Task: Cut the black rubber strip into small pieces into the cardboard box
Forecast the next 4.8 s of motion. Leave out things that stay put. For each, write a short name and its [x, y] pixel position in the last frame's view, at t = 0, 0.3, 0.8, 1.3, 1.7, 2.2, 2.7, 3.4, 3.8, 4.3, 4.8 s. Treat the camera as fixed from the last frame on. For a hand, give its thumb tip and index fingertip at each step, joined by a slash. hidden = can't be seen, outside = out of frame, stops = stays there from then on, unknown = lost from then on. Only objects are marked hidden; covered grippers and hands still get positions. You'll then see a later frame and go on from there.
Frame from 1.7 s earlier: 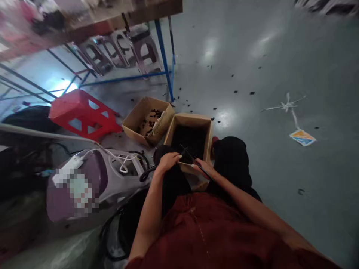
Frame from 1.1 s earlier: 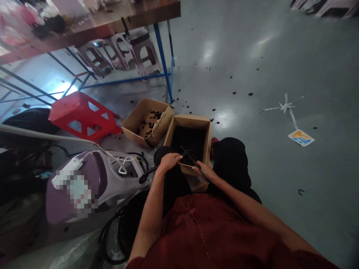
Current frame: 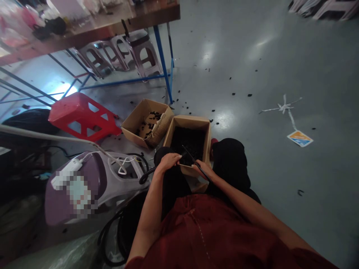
left hand: [181, 156]/[179, 164] [181, 156]/[180, 163] [181, 156]/[182, 158] [181, 157]/[182, 157] [181, 156]/[182, 162] [182, 157]/[182, 162] [179, 156]/[182, 156] [180, 159]/[182, 157] [180, 160]/[182, 158] [180, 159]/[183, 158] [180, 157]/[182, 154]

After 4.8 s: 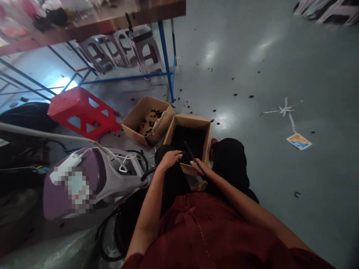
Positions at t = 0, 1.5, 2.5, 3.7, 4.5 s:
large black-handled scissors: [195, 159] [199, 164] [195, 161] [200, 165] [193, 162]
right hand: [190, 162]/[193, 165] [195, 171]/[195, 166] [193, 166]/[195, 167] [196, 168]/[195, 170] [190, 168]/[190, 165]

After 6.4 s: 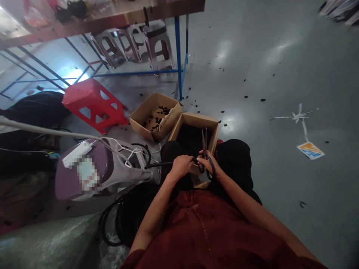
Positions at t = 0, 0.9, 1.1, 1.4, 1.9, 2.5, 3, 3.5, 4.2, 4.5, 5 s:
large black-handled scissors: [215, 155] [241, 150] [242, 151] [234, 153] [208, 165] [203, 169] [200, 163] [200, 163] [201, 163] [202, 161] [202, 156]
long black rubber strip: [162, 164] [188, 171] [183, 178] [175, 181] [158, 168] [157, 167] stops
left hand: [193, 163]/[193, 159] [185, 175]/[186, 170] [191, 184]/[190, 174] [205, 183]/[206, 172] [176, 158]/[178, 152] [179, 156]/[180, 151] stops

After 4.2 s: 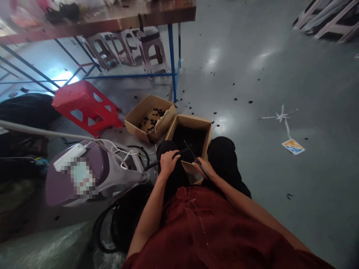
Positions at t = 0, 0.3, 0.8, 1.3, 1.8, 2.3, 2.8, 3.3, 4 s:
large black-handled scissors: [196, 160] [198, 159] [197, 154] [198, 158] [199, 162] stops
long black rubber strip: [155, 164] [155, 164] [154, 164] [157, 167] [157, 168] [158, 170] [161, 170] stops
left hand: [179, 155]/[179, 152] [179, 155]/[179, 152] [179, 155]/[179, 151] [179, 154]/[180, 148] [180, 154]/[182, 151] [181, 154]/[184, 149] [186, 161]/[189, 152] [185, 157]/[188, 151] [185, 158]/[189, 150]
right hand: [193, 163]/[195, 164] [194, 162]/[196, 164] [195, 153]/[194, 156] unknown

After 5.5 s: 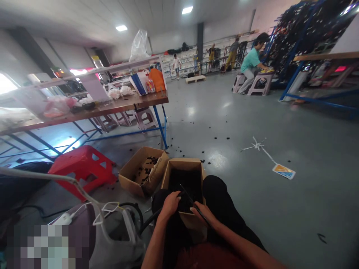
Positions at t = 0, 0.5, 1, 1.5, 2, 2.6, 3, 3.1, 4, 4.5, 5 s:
large black-handled scissors: [194, 204] [193, 197] [193, 193] [196, 213] [194, 211] [193, 210] [194, 209] [195, 208] [196, 205] [195, 213] [193, 210]
long black rubber strip: [153, 217] [155, 221] [154, 224] [152, 224] [153, 221] stops
left hand: [179, 198]/[181, 192] [181, 207]/[183, 202] [180, 211]/[181, 205] [175, 204]/[175, 198] [179, 205]/[178, 199] [180, 206]/[179, 201] [180, 203]/[180, 200] [180, 202]/[181, 198] [176, 201]/[176, 193] [174, 201]/[175, 194] [179, 203]/[180, 198]
right hand: [192, 209]/[194, 211] [188, 201]/[190, 201] [187, 203]/[189, 196] [194, 224]/[195, 217] [191, 223]/[192, 216] [192, 217]/[193, 217] [193, 216]/[195, 218] [193, 215]/[195, 217] [193, 210]/[195, 214] [194, 222]/[192, 216] [190, 218]/[190, 212]

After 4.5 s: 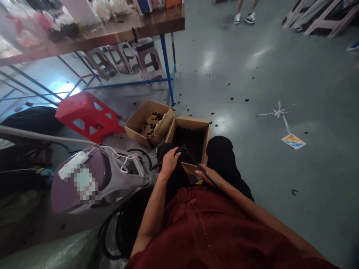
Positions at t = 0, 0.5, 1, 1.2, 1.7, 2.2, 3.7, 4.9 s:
left hand: [179, 153]/[180, 148] [184, 155]/[184, 151] [185, 157]/[186, 153] [185, 157]/[186, 153] [186, 154]/[186, 151] [183, 151]/[183, 147] [184, 158]/[184, 154] [182, 157]/[180, 155]
right hand: [195, 171]/[194, 167] [192, 168]/[192, 163] [193, 166]/[193, 165] [194, 166]/[195, 167] [194, 165]/[196, 167] [195, 159]/[195, 162] [192, 167]/[192, 166] [194, 167]/[197, 169]

